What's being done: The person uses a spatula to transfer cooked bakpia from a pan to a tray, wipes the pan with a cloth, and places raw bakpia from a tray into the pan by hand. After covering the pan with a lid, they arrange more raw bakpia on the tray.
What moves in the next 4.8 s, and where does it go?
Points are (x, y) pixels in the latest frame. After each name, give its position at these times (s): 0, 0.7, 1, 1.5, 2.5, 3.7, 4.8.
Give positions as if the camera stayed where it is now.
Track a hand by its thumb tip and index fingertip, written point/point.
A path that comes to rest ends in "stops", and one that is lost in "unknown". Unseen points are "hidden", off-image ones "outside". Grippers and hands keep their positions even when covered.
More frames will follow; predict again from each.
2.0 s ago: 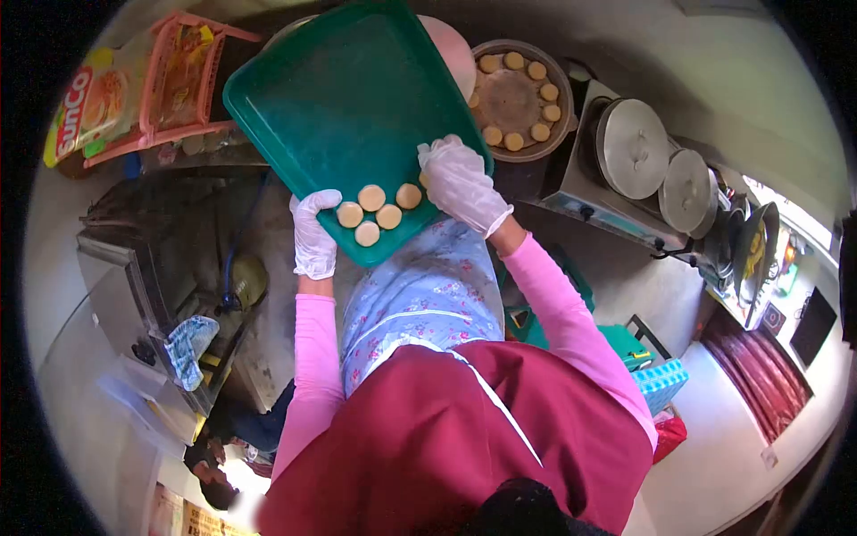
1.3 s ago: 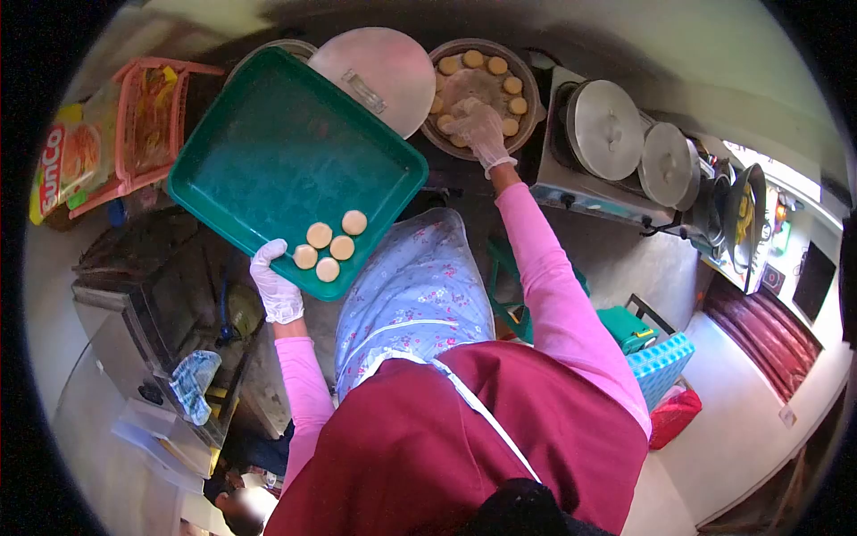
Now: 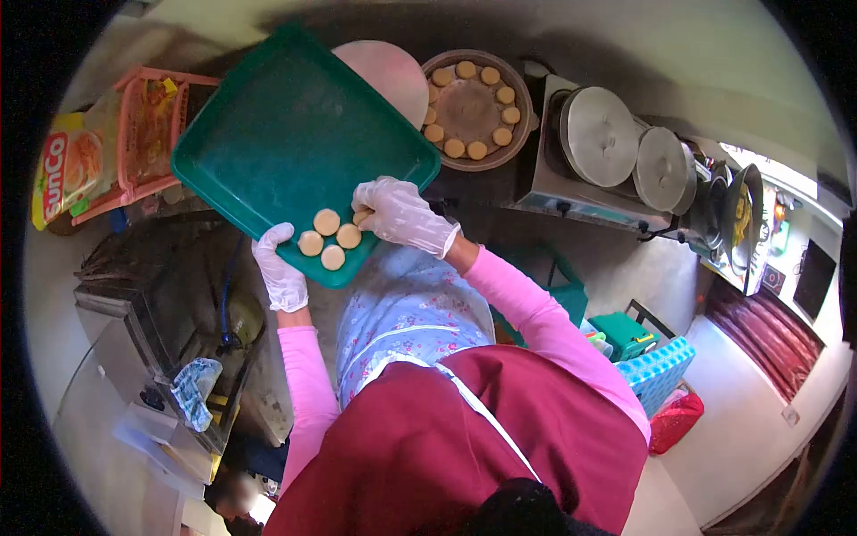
green plastic tray: (303, 150) (290, 166) (310, 136) (310, 153) (333, 122) (317, 117) (290, 156)
round raw bakpia: (362, 217) (448, 103) stops
round raw bakpia: (325, 221) (320, 228) (334, 206) (437, 124) (460, 124) stops
round raw bakpia: (311, 243) (304, 251) (320, 226) (316, 243) (333, 218) (469, 90) (469, 90)
round raw bakpia: (348, 236) (341, 241) (346, 240) (354, 237) hidden (365, 199) (484, 106)
round raw bakpia: (332, 257) (328, 263) (341, 242) (337, 258) (354, 235) (349, 220) (331, 247)
left hand: (285, 229)/(278, 201) (279, 239)/(274, 218) (296, 208)/(290, 183) (291, 229)/(284, 201) (314, 193)/(308, 177) (306, 184)/(295, 158) (282, 220)/(273, 196)
right hand: (362, 223)/(362, 212) (449, 100)/(449, 93) (339, 204)/(332, 186) (434, 131)/(440, 118) (339, 226)/(343, 208) (367, 202)/(367, 186) (433, 133)/(430, 127)

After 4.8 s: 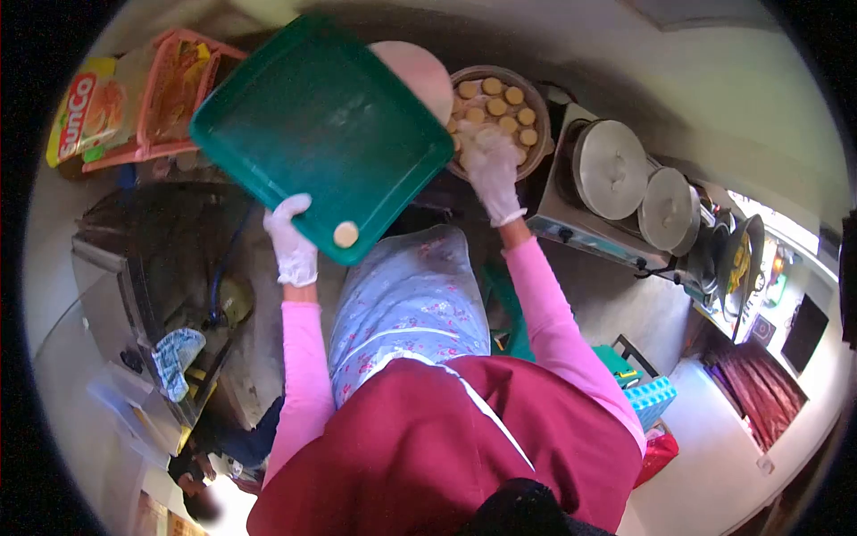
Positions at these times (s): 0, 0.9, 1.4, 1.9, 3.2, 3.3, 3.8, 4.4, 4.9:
green plastic tray: (321, 137) (316, 133) (307, 152) (305, 152) (314, 148) (313, 149) (285, 171) (289, 166) (301, 157)
round raw bakpia: (345, 234) (508, 141) hidden hidden hidden hidden (510, 142) hidden hidden
large round metal lid: (415, 80) (415, 80) (415, 80) (415, 80) (415, 80) (415, 80) (397, 93) (509, 121) (500, 127)
left hand: (303, 199)/(296, 173) (294, 203)/(289, 176) (288, 217)/(284, 200) (287, 218)/(282, 200) (295, 214)/(288, 196) (294, 216)/(286, 198) (270, 245)/(263, 223) (271, 236)/(268, 222) (272, 229)/(274, 207)
right hand: (463, 141)/(461, 135) (505, 141)/(520, 137) (494, 135)/(500, 128) (490, 141)/(499, 131) (509, 118)/(515, 107) (504, 120)/(507, 110) (393, 111)/(401, 106) (512, 121)/(520, 131) (529, 144)/(533, 142)

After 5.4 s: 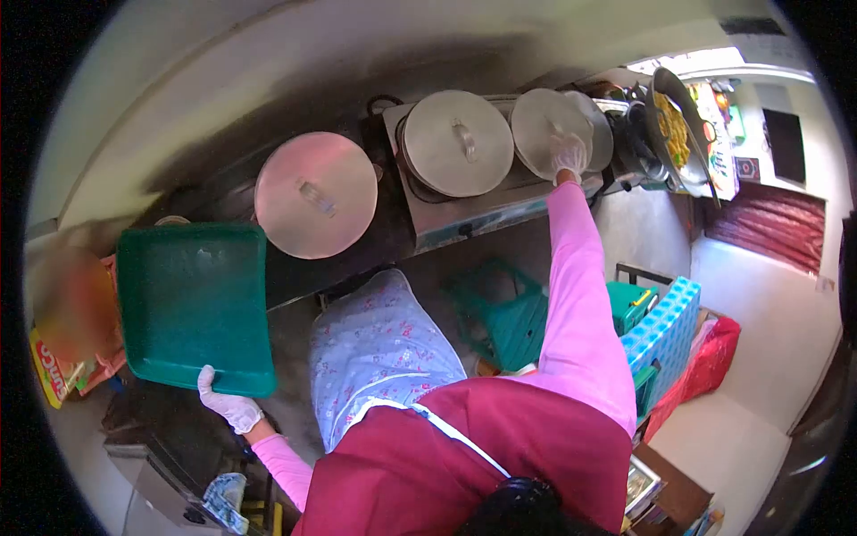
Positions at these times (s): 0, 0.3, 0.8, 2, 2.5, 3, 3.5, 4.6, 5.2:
green plastic tray: (195, 308) (190, 321) (159, 410) (229, 142) (421, 355) (438, 478) (483, 472) hidden (489, 473)
round metal lid: (550, 134) (546, 130) (234, 176) (141, 205) stops
left hand: (207, 369)/(203, 353) (200, 379)/(195, 362) (185, 470)/(181, 460) (155, 167)/(179, 159) (245, 150)/(256, 161) (287, 161)/(283, 172) (340, 219)/(333, 236) (388, 231)/(383, 237) (388, 248)/(386, 256)
right hand: (555, 137)/(561, 140) (547, 141)/(554, 140) (234, 200)/(217, 193) (262, 192)/(274, 194) (336, 365)/(342, 371) (388, 482)/(393, 473) (456, 485)/(454, 480) (283, 365)/(286, 371) (310, 346)/(310, 348)

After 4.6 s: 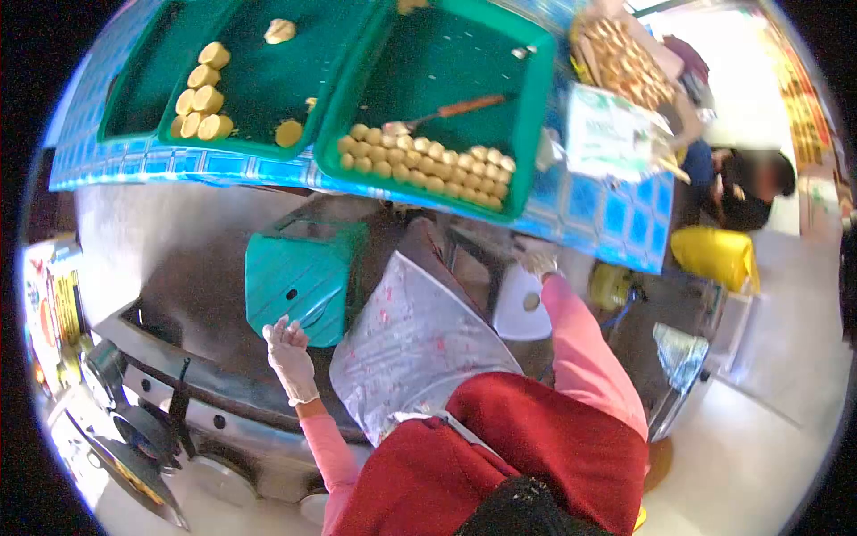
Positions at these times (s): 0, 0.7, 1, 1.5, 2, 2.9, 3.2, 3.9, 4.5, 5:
green tray with dough balls: (439, 107) (439, 107) (439, 107) (475, 182) (465, 213) (340, 355) (328, 347) (289, 315) (304, 295) (336, 320)
wooden-handled fork: (446, 113) (446, 113) (446, 113) (431, 130) (441, 113) (483, 85) stops
small dough ball: (506, 163) (506, 163) (506, 163) (496, 179) (475, 212) (380, 335) (373, 335) (332, 322) (346, 318) (342, 315)
left hand: (269, 326)/(283, 319) (282, 306)/(293, 292) (389, 198)/(388, 191) (413, 211)/(406, 201) (417, 259)/(403, 231) (344, 386)/(341, 381) (336, 378)/(334, 374) (285, 350)/(288, 343) (297, 355)/(303, 330) (321, 383)/(317, 379)
right hand: (515, 256)/(519, 245) (471, 240)/(473, 237) (488, 256)/(487, 253) (477, 123)/(476, 118) (478, 126)/(481, 113) (372, 353)/(355, 354) (281, 305)/(274, 302) (270, 312)/(264, 306) (336, 338)/(331, 329) (335, 318)/(323, 317)

